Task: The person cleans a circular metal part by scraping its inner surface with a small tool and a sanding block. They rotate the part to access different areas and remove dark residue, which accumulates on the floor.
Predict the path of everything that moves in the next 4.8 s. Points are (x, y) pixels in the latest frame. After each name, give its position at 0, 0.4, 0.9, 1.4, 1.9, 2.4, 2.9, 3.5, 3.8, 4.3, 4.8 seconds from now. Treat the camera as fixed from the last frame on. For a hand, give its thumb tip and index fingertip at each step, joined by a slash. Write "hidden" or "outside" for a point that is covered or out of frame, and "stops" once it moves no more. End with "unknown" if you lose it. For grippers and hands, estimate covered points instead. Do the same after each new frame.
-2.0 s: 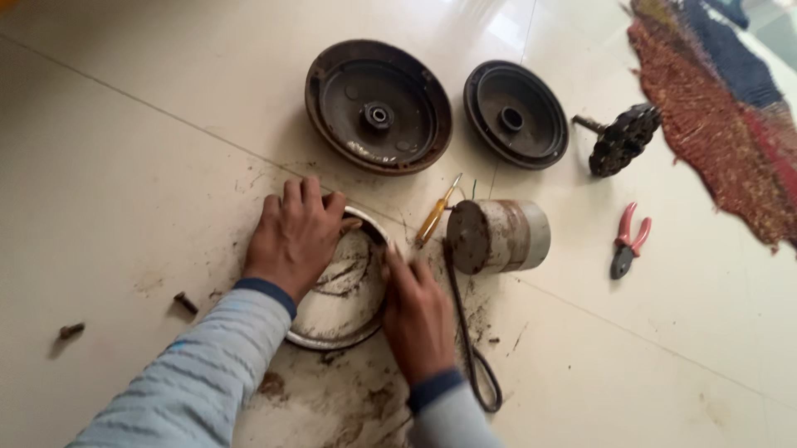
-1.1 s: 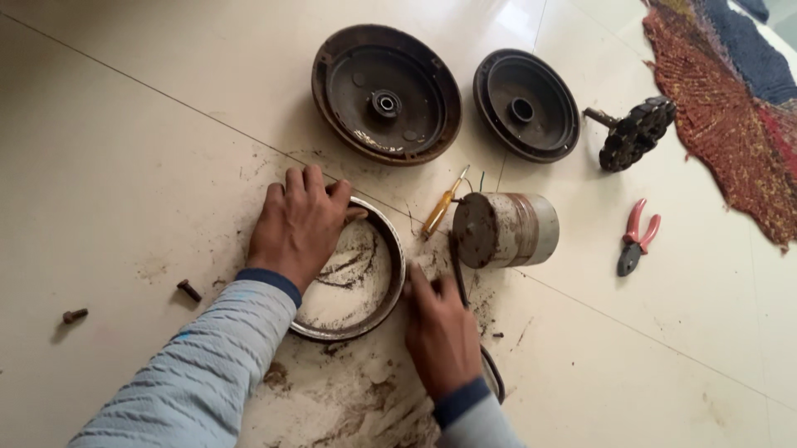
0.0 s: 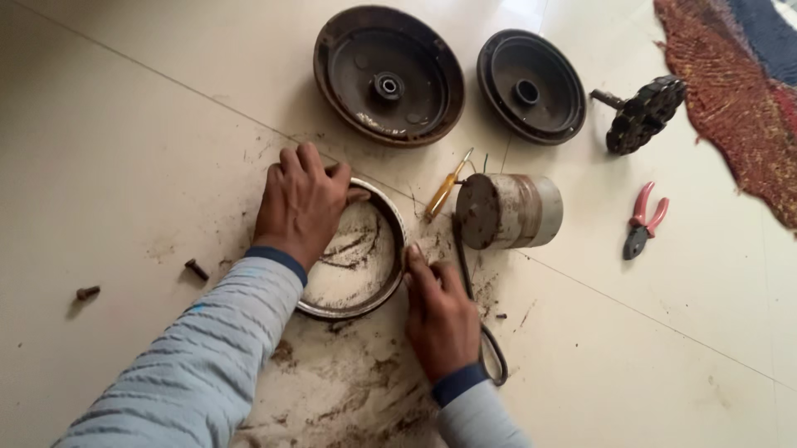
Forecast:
circular metal ring: (339, 246) (341, 249) (345, 245) (345, 243) (344, 242) (348, 234) (348, 230) (350, 243) stops
reddish-brown sanding block: (410, 254) (405, 259) (383, 295) (365, 309) (350, 322) (422, 270) (404, 264) (405, 270) (417, 258) (415, 260) (409, 249)
right hand: (407, 292)/(408, 261) (406, 291)/(407, 257) (395, 319)/(382, 275) (388, 311)/(386, 277) (363, 351)/(341, 314) (422, 292)/(426, 265) (388, 296)/(385, 271) (385, 296)/(387, 273) (402, 286)/(402, 257) (405, 280)/(409, 253) (409, 264)/(416, 239)

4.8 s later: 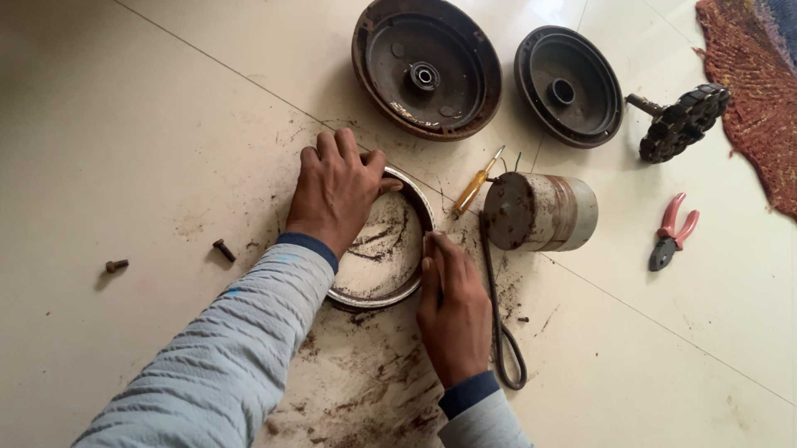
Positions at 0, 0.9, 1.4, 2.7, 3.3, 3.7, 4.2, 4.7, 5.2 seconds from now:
circular metal ring: (366, 235) (363, 237) (364, 238) (359, 239) (358, 240) (358, 238) (354, 233) (341, 212) (337, 217)
reddish-brown sanding block: (430, 245) (413, 251) (422, 246) (422, 242) (420, 238) (417, 229) (410, 232) stops
left hand: (395, 182)/(356, 161) (390, 185)/(351, 165) (390, 185)/(351, 165) (383, 184)/(346, 169) (384, 186)/(345, 166) (382, 179)/(343, 165) (373, 178)/(339, 159) (370, 163)/(333, 144) (366, 169)/(333, 143)
right hand: (429, 260)/(437, 235) (414, 269)/(422, 244) (422, 262)/(430, 238) (421, 251)/(422, 231) (417, 251)/(423, 226) (414, 250)/(418, 226) (414, 250)/(413, 226) (403, 240)/(413, 215) (398, 247)/(410, 218)

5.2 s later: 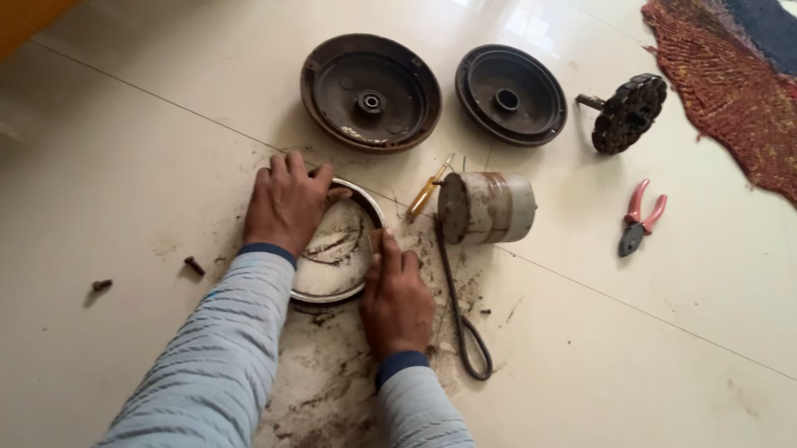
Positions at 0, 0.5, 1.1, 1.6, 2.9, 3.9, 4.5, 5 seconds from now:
circular metal ring: (321, 239) (335, 241) (342, 236) (345, 238) (330, 238) (341, 265) stops
reddish-brown sanding block: (376, 241) (407, 262) (415, 251) stops
metal rod with loop handle: (455, 304) (455, 304) (465, 291) (456, 294) (387, 281) (409, 287) stops
left hand: (344, 192)/(311, 172) (356, 199)/(321, 180) (289, 214)/(274, 205) (281, 226)/(282, 211) (297, 199)/(310, 163) (322, 220)/(345, 192) (340, 206)/(346, 181) (341, 204)/(346, 187)
right hand: (375, 260)/(386, 232) (406, 265)/(430, 245) (467, 300)/(491, 279) (467, 299)/(472, 298) (399, 279)/(396, 270) (414, 274)/(406, 266) (412, 282)/(406, 293) (414, 280)/(413, 299)

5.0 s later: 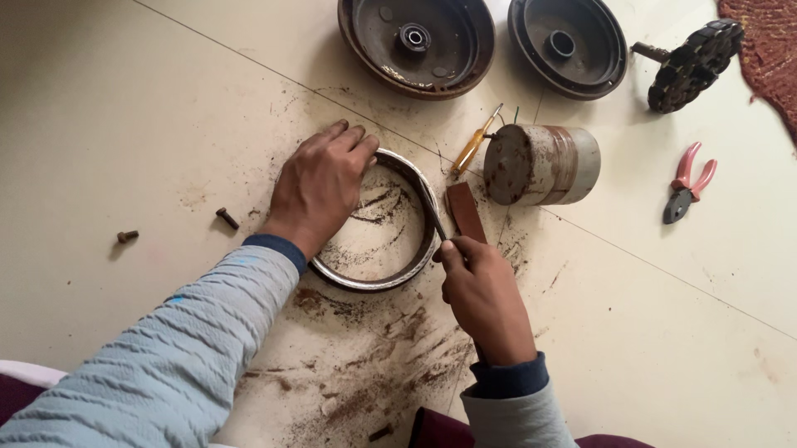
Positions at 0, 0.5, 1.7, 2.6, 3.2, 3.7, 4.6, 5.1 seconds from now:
metal rod with loop handle: (452, 255) (448, 257) (439, 253) (441, 250) (443, 246) (464, 232) (435, 163) (435, 163)
small yellow screwdriver: (474, 142) (474, 142) (474, 142) (474, 142) (474, 142) (474, 142) (473, 150) (399, 168)
left hand: (368, 157)/(372, 139) (361, 154)/(369, 140) (343, 164)/(366, 138) (347, 163)/(368, 138) (348, 165)/(367, 142) (357, 166)/(365, 143) (376, 171)/(363, 143) (367, 169)/(360, 143)
right hand: (445, 241)/(441, 260) (445, 244)/(433, 267) (437, 238)/(434, 271) (440, 234)/(443, 266) (439, 233)/(440, 267) (460, 204)/(468, 215) (471, 166)/(485, 148) (421, 174)/(412, 190)

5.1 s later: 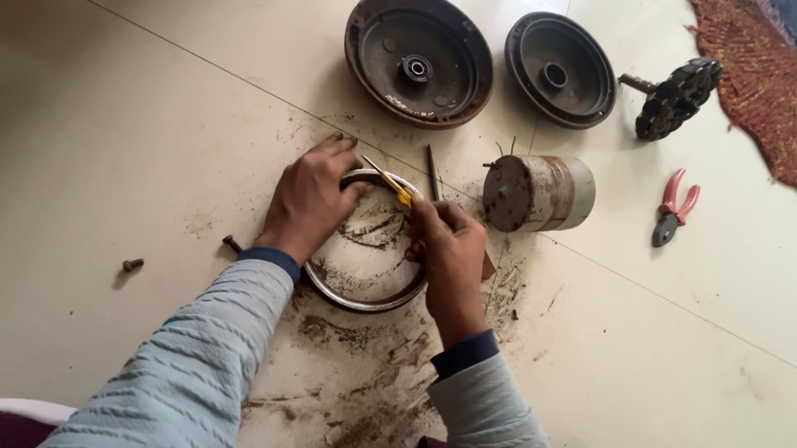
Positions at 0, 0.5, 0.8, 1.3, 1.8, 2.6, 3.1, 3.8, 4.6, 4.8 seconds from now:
circular metal ring: (369, 240) (366, 238) (366, 237) (368, 236) (365, 237) (367, 237) (370, 235) (381, 225) stops
small yellow screwdriver: (400, 192) (420, 220) (420, 220) (423, 217) (412, 216) (408, 216) (399, 221) (401, 188) (384, 186) (395, 185)
left hand: (365, 189)/(358, 164) (361, 184)/(358, 166) (359, 181)/(354, 162) (358, 180)/(358, 162) (355, 181)/(353, 164) (353, 179)/(352, 164) (352, 180)/(351, 160) (336, 184)/(351, 144) stops
right hand: (419, 197)/(411, 211) (426, 229)/(426, 225) (424, 229)/(425, 222) (425, 225)/(423, 217) (416, 229)/(416, 221) (409, 230)/(412, 224) (395, 231)/(407, 232) (394, 193)/(401, 176) (382, 197)/(385, 187) (391, 197)/(392, 186)

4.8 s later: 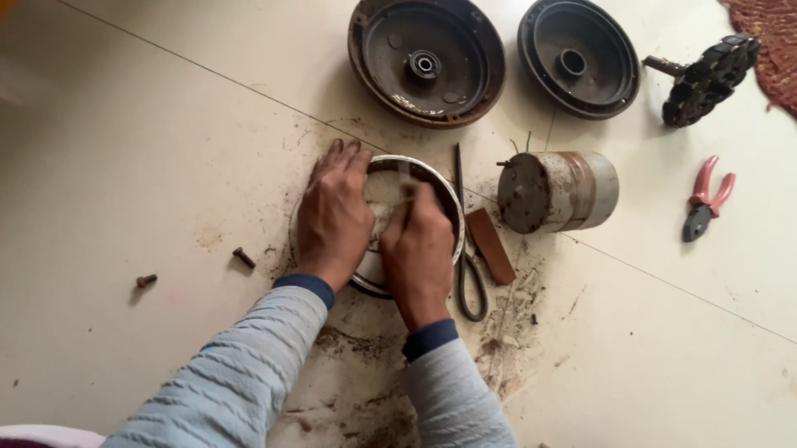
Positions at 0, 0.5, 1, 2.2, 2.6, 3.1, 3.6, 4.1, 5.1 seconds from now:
small yellow screwdriver: (406, 187) (390, 197) (409, 190) (383, 185) (383, 185) (387, 183) (391, 182) (387, 186) (392, 180)
right hand: (403, 198)/(403, 186) (385, 201)/(388, 189) (406, 195)/(411, 187) (385, 199)/(384, 181) (383, 200)/(384, 184) (391, 202)/(391, 190) (394, 208)/(397, 184) (389, 200)/(389, 186) (396, 198)/(398, 180)

